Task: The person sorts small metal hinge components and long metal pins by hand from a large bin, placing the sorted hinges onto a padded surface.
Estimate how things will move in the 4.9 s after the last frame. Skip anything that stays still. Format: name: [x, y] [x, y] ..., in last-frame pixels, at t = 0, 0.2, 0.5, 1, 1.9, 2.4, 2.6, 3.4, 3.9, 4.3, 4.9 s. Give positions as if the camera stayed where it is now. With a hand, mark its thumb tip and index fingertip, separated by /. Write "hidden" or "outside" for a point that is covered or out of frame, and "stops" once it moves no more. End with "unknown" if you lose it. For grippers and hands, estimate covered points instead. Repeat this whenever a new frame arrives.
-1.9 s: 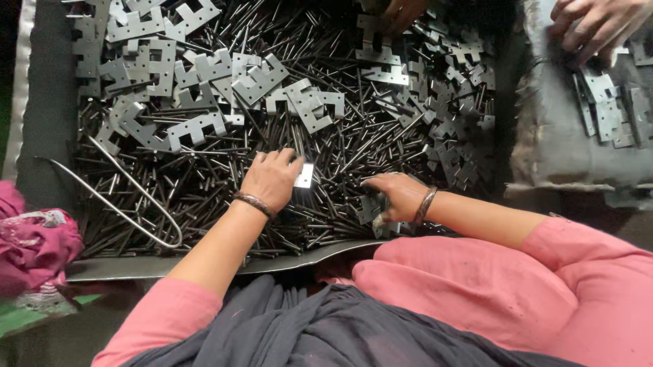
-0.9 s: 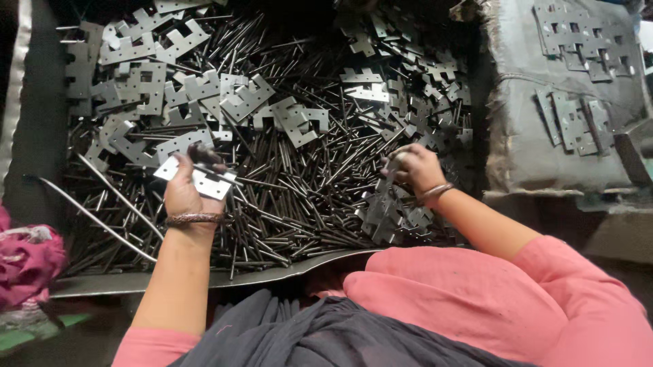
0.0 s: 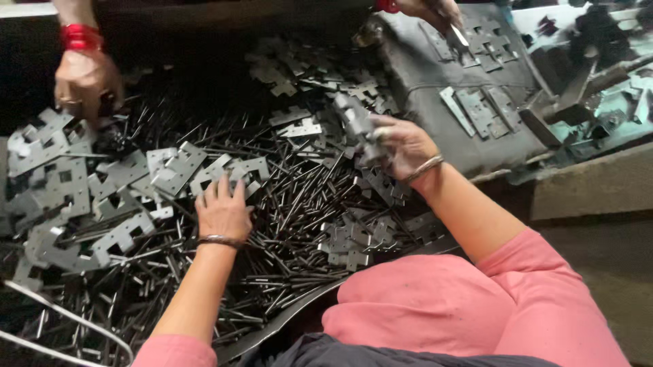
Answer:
notched steel hinge leaf: [357, 124] [474, 61] [488, 63] hidden hidden hidden hidden hidden hidden hidden hidden
notched steel hinge leaf: [365, 138] [470, 78] [485, 70] hidden hidden hidden hidden hidden hidden hidden hidden
notched steel hinge leaf: [212, 176] [225, 169] [262, 203] [109, 261] [228, 293] [117, 308] [98, 310] [114, 351] [137, 300] [398, 103] hidden
notched steel hinge leaf: [122, 236] [122, 236] [122, 236] [122, 236] [122, 236] [122, 236] [122, 236] [122, 236] [122, 236] [124, 198] [156, 258]
notched steel hinge leaf: hidden hidden hidden hidden hidden [338, 245] [267, 248] [267, 264] stops
notched steel hinge leaf: hidden hidden hidden hidden hidden [317, 230] [245, 218] [222, 263] stops
notched steel hinge leaf: hidden hidden hidden hidden hidden hidden hidden [292, 214] [222, 222] [400, 119] hidden
left hand: [251, 207]/[240, 174] [238, 200]/[247, 181] [260, 210]/[257, 206] [102, 218]/[121, 208] [258, 285]/[250, 272] [203, 239]/[203, 233] [136, 245]/[153, 238] [180, 268]/[179, 258] [218, 229]/[220, 211] [155, 224]/[141, 215] [171, 259]/[161, 243]
right hand: [378, 131]/[364, 115] [475, 83]/[478, 55] [502, 89]/[507, 65] [349, 249]/[315, 210] [373, 230]/[348, 223] [350, 231]/[345, 223] [284, 210]/[282, 207] [318, 209]/[295, 200] [247, 248]/[222, 227] [406, 115]/[406, 97] [322, 187]/[302, 172]

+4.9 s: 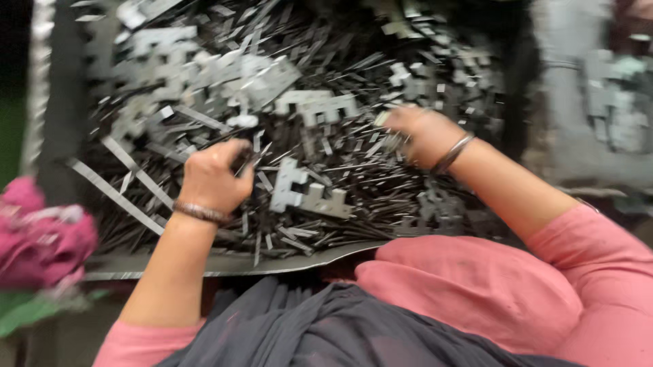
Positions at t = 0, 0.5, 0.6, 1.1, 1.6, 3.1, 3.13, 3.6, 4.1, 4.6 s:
notched steel hinge leaf: [241, 158] [115, 199] [157, 155] [240, 170] [370, 114] hidden hidden hidden hidden hidden
notched steel hinge leaf: [324, 202] [324, 202] [339, 199] [349, 117] [381, 132] hidden hidden hidden hidden hidden
notched steel hinge leaf: [288, 185] [288, 185] [288, 185] [288, 185] [288, 185] [310, 186] [315, 176] [319, 158] [394, 128] [624, 72]
notched steel hinge leaf: hidden hidden hidden hidden [231, 87] [261, 158] [262, 156] [301, 166] [388, 115] [624, 65]
left hand: [249, 166]/[246, 148] [196, 196]/[178, 134] [221, 165]/[224, 120] [255, 131]/[265, 128] [259, 97]/[237, 82] [247, 166]/[254, 158] [249, 165]/[255, 158] [283, 146]/[305, 138] [183, 134]/[157, 149] [228, 144]/[217, 133]
right hand: [397, 146]/[382, 126] [365, 199]/[339, 186] [371, 195]/[346, 184] [366, 129]/[358, 105] [392, 134]/[379, 102] [336, 180]/[313, 174] [341, 174]/[321, 165] [339, 160]/[324, 135] [417, 133]/[395, 113] [608, 103]/[624, 71]

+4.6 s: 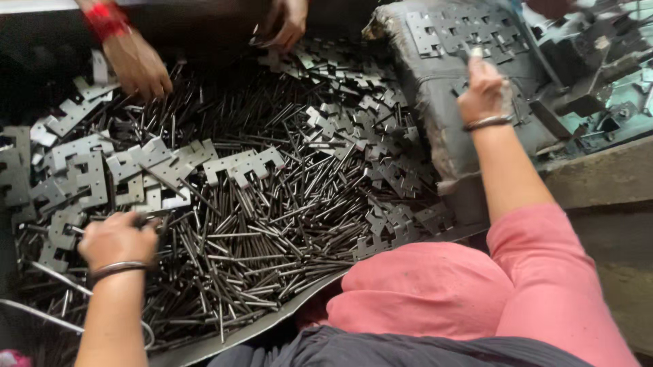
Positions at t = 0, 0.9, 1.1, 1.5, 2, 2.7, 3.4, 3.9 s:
notched steel hinge leaf: [143, 221] [120, 209] [186, 229] [175, 240] [133, 264] [249, 253] [339, 143] [431, 64]
notched steel hinge leaf: hidden [246, 186] [270, 217] [271, 267] [271, 267] [274, 268] [278, 269] [232, 304]
notched steel hinge leaf: hidden hidden hidden [305, 121] [306, 162] [313, 201] [351, 158] [426, 72]
left hand: [152, 223]/[137, 217] [153, 207]/[149, 181] [175, 239]/[173, 218] [173, 254]/[172, 242] [114, 239]/[120, 230] [245, 242]/[260, 216] [284, 270]/[285, 222] [238, 281]/[230, 253]
right hand: [473, 84]/[474, 56] [266, 180]/[252, 167] [282, 218]/[267, 210] [309, 139]/[312, 108] [311, 178]/[306, 159] [318, 197]/[290, 173] [364, 167]/[350, 132] [441, 87]/[439, 60]

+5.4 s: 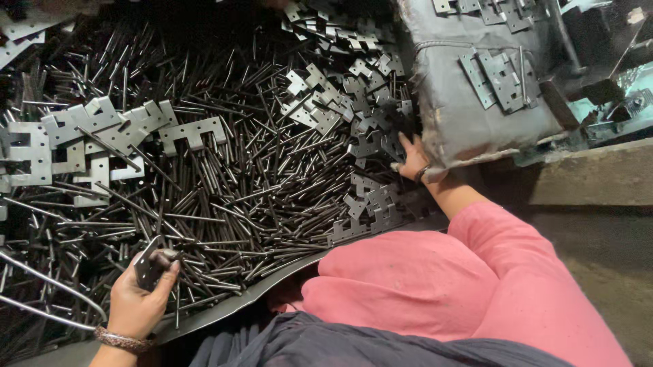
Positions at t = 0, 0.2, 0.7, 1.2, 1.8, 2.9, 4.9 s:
notched steel hinge leaf: [149, 263] [144, 271] [154, 284] [106, 303] [109, 296] [107, 302] [117, 301]
bunch of steel hinge leaves: hidden hidden hidden hidden [371, 155] [284, 138] [284, 138]
left hand: [175, 265]/[168, 261] [169, 273]/[161, 268] [156, 284]/[159, 265] [119, 295]/[119, 279] [115, 286]/[118, 279] [111, 297]/[118, 293] [149, 302]/[141, 298]
right hand: [392, 166]/[400, 127] [405, 163]/[408, 128] [417, 171]/[421, 142] [419, 159]/[430, 126] [385, 168]/[373, 133] [396, 216]/[378, 188] [416, 181]/[423, 137]

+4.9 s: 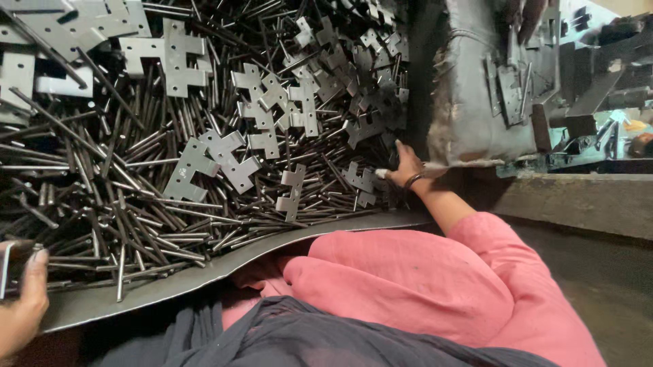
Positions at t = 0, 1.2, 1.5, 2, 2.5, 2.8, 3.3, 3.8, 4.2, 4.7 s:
notched steel hinge leaf: [10, 270] [64, 271] [63, 280] outside [144, 182] [268, 149] [460, 18] [470, 61] stops
notched steel hinge leaf: hidden [260, 139] [270, 142] [225, 154] [158, 174] [270, 159] [475, 24] [472, 67] stops
notched steel hinge leaf: hidden hidden hidden hidden hidden hidden outside [12, 165] [54, 221] [56, 228]
left hand: [59, 274]/[47, 269] [72, 271]/[52, 256] [72, 270]/[65, 252] [27, 194]/[38, 179] [145, 160]/[157, 139] [17, 136]/outside [29, 166]/outside [15, 189]/outside [82, 204]/[54, 207] [74, 205]/[47, 207]
right hand: [382, 177]/[396, 137] [271, 139]/[254, 107] [271, 123]/[258, 78] [242, 138]/[227, 107] [214, 168]/[177, 120] [268, 156]/[249, 123] [438, 51]/[452, 21] [357, 98]/[355, 86] [466, 111]/[483, 93] [484, 117]/[489, 109]

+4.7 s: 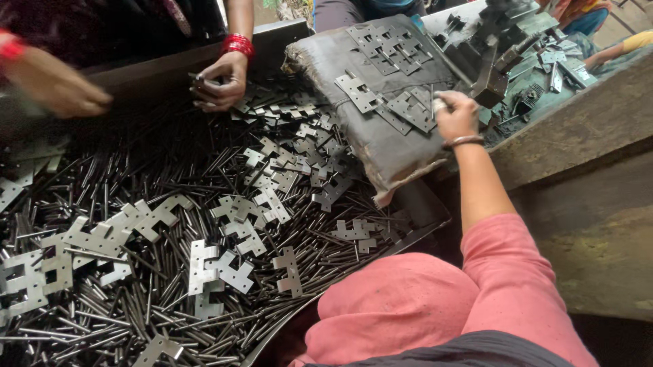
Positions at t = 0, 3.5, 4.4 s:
right hand: [431, 106]/[431, 98] [449, 108]/[441, 89] [418, 91]/[419, 76]

